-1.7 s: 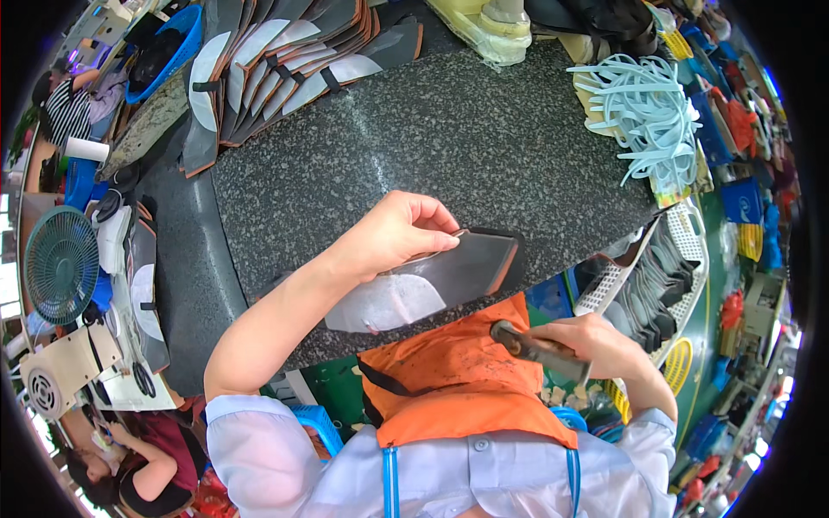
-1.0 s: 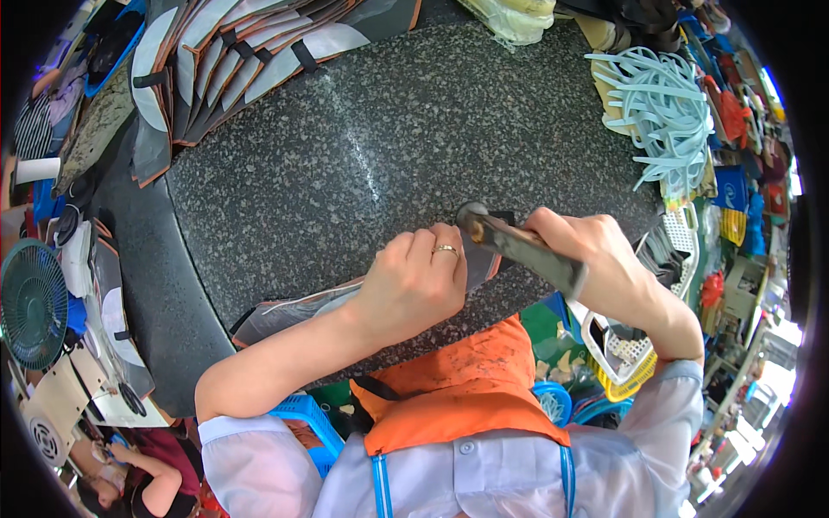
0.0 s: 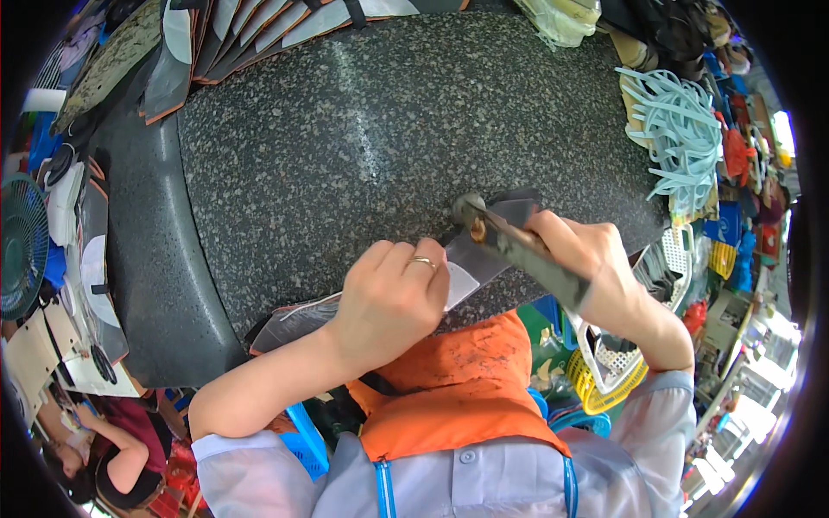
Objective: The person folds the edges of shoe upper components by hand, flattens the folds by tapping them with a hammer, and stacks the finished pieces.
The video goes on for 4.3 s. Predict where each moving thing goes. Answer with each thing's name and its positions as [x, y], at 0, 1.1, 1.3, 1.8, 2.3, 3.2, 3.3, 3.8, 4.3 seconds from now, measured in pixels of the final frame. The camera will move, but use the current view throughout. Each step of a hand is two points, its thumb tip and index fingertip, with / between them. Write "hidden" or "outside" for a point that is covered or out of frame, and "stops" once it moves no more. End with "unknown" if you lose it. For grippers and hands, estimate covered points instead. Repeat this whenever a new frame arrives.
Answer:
hammer with wooden handle: [516, 246] [525, 212] [526, 216] [496, 241] [470, 260] [447, 306] [429, 324] [420, 330] [474, 285]
grey shoe upper with white patch: [408, 285] [453, 250] [449, 258] [456, 267] [466, 260] [473, 251] [475, 249] [470, 243] [466, 247]
left hand: [433, 263]/[431, 256] [434, 227]/[445, 211] [422, 242]/[433, 223] [406, 268]/[406, 257] [382, 287]/[379, 276] [348, 335]/[349, 319] [343, 332]/[341, 318] [338, 339]/[333, 330] [370, 377]/[364, 352]
right hand: [520, 265]/[538, 244] [532, 230]/[542, 215] [527, 229]/[538, 218] [495, 257]/[509, 241] [475, 281]/[492, 263] [438, 326]/[446, 304] [435, 328]/[445, 311] [427, 333]/[435, 311] [454, 316]/[456, 286]

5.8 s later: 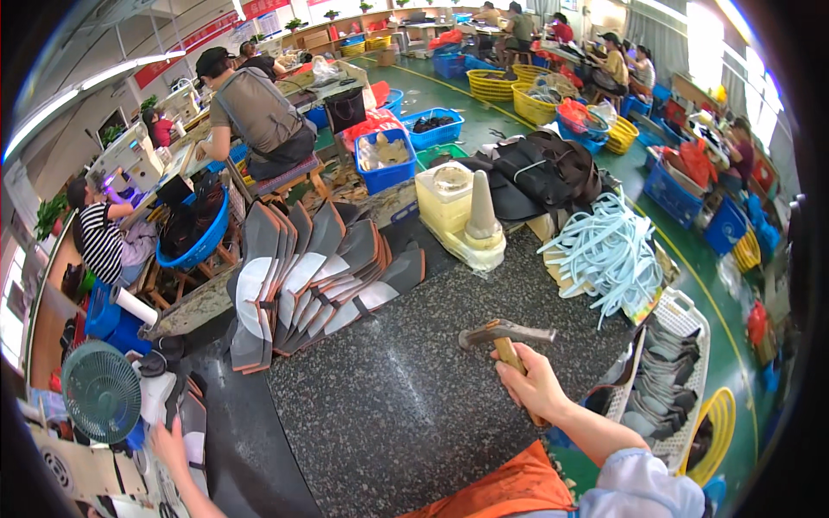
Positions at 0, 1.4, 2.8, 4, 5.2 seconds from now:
hammer with wooden handle: [508, 347] [383, 402] [359, 438] [453, 417] [497, 417]
grey shoe upper with white patch: hidden [349, 492] [374, 474] [410, 490] [419, 472]
grey shoe upper with white patch: hidden [348, 469] [367, 452] [379, 357] [379, 357]
grey shoe upper with white patch: [190, 440] [355, 441] [392, 314] stops
left hand: [173, 419]/[159, 415] [421, 474]/[414, 457] [388, 465]/[362, 458] [393, 493]/[389, 481] [444, 449]/[448, 432]
right hand: [497, 368]/[492, 356] [399, 401]/[399, 389] [387, 441]/[383, 425] [460, 443]/[450, 427] [511, 420]/[511, 406]

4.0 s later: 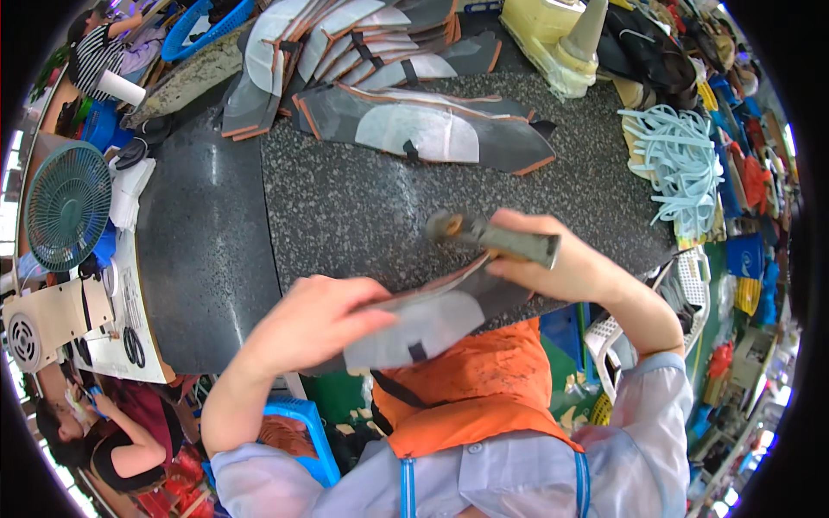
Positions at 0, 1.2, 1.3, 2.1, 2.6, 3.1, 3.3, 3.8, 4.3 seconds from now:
hammer with wooden handle: [495, 238] [536, 262] [539, 265] [518, 292] [566, 227] [533, 256] [522, 275] [502, 277] [463, 313]
grey shoe upper with white patch: [412, 324] [423, 304] [429, 305] [446, 317] [483, 275] [475, 285] [473, 288] [466, 294] [460, 298]
left hand: [390, 324]/[386, 305] [462, 279]/[473, 258] [459, 282]/[467, 262] [446, 299]/[443, 291] [471, 263]/[479, 247] [455, 273]/[462, 260] [443, 274]/[454, 259] [417, 296]/[422, 285] [386, 326]/[395, 314]
right hand: [493, 277]/[486, 251] [550, 273]/[557, 256] [551, 272]/[557, 256] [523, 290]/[532, 273] [553, 245]/[567, 238] [535, 261]/[543, 250] [521, 275]/[526, 259] [492, 295]/[493, 272] [467, 321]/[439, 296]

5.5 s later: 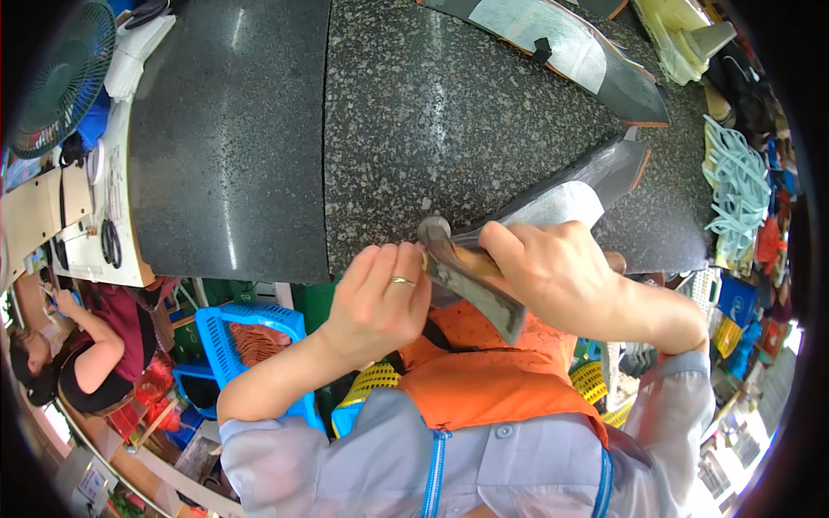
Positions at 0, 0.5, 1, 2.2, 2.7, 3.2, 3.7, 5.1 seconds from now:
hammer with wooden handle: [474, 269] [712, 201] [676, 152] [608, 207] [592, 210] [589, 234] [642, 179] [604, 208]
grey shoe upper with white patch: [534, 223] [519, 54] outside stops
grey shoe upper with white patch: [544, 39] [544, 39] [517, 30] [468, 223] [482, 244] [492, 247] [548, 203] [534, 209]
left hand: [409, 279]/[417, 253] [482, 120]/[493, 18] [591, 82]/[595, 52] [521, 193]/[537, 181] [505, 209]/[514, 196] [496, 216]/[511, 208] [551, 181]/[562, 169] [491, 199]/[509, 176]
right hand: [490, 267]/[508, 248] [703, 185]/[713, 160] [663, 141]/[660, 131] [615, 219]/[630, 201] [599, 220]/[612, 203] [588, 231]/[604, 211] [636, 196]/[646, 187] [587, 217]/[601, 200]

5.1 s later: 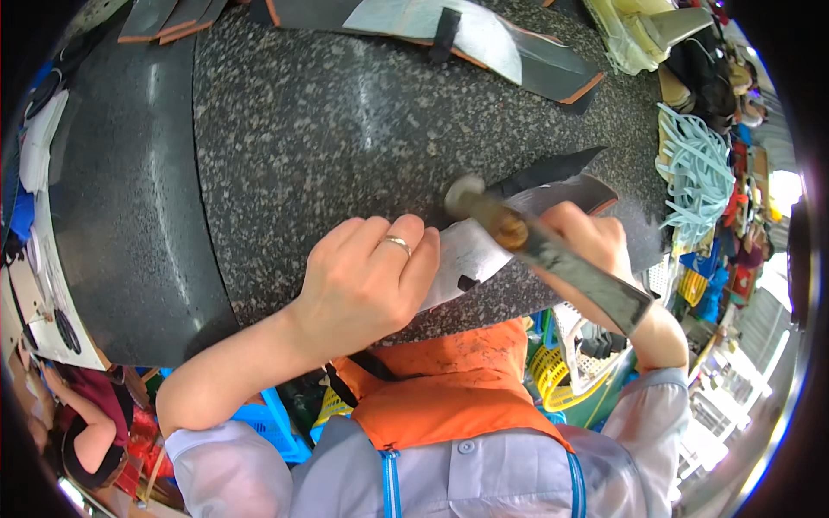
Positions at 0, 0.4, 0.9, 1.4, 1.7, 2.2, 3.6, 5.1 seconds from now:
hammer with wooden handle: [541, 247] [494, 258] [435, 310] [395, 319] [372, 333] [511, 46] [581, 250] [592, 187]
grey shoe upper with white patch: [456, 259] [441, 269] [431, 278] [421, 276] [417, 275] [437, 254] hidden hidden
grey shoe upper with white patch: [440, 28] [440, 28] [440, 28] [440, 28] [440, 28] [440, 28] [403, 290] [398, 297]
left hand: [405, 255]/[421, 231] [374, 277]/[381, 268] [331, 319]/[341, 299] [306, 328]/[312, 319] [301, 333]/[295, 329] [413, 314]/[398, 251] [477, 240]/[480, 222] [449, 310]/[478, 280]
right hand: [520, 258]/[537, 238] [487, 281]/[509, 256] [449, 315]/[464, 296] [407, 321]/[427, 302] [387, 332]/[404, 310] [509, 63]/[519, 48] [573, 267]/[580, 242] [589, 202]/[602, 174]

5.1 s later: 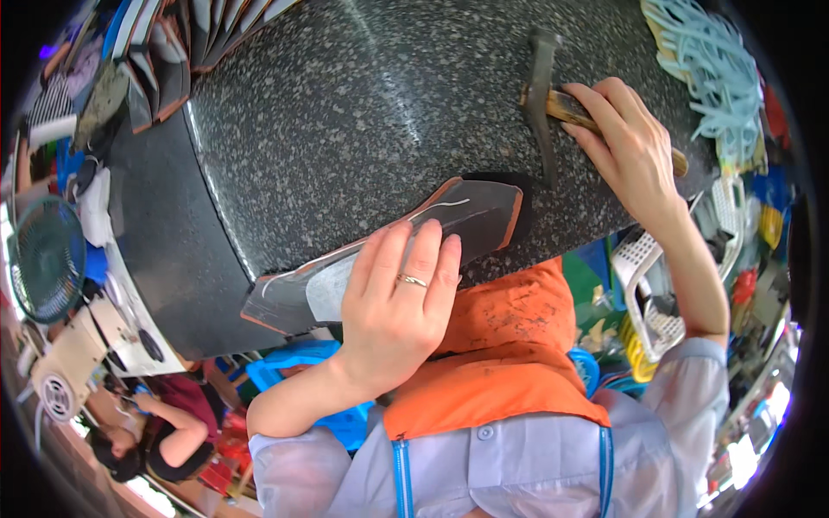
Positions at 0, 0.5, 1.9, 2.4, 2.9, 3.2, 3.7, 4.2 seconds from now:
hammer with wooden handle: [567, 109] [556, 113] [556, 215] [530, 198] [510, 207] [558, 154] [541, 163] [544, 145]
grey shoe upper with white patch: [376, 269] [362, 285] [380, 266] [381, 265] [382, 280] [431, 226] [441, 220] [445, 194]
left hand: [438, 277]/[451, 241] [456, 274]/[460, 246] [442, 211]/[444, 183] [428, 216]/[427, 205] [418, 240]/[418, 236] [453, 170]/[429, 173] [426, 204]/[432, 181] [424, 186]/[435, 160]
right hand: [577, 129]/[576, 90] [488, 205]/[484, 191] [577, 232]/[577, 198] [546, 210]/[565, 185] [519, 223]/[537, 197] [562, 175]/[578, 153] [555, 181]/[563, 151] [542, 158]/[552, 136]

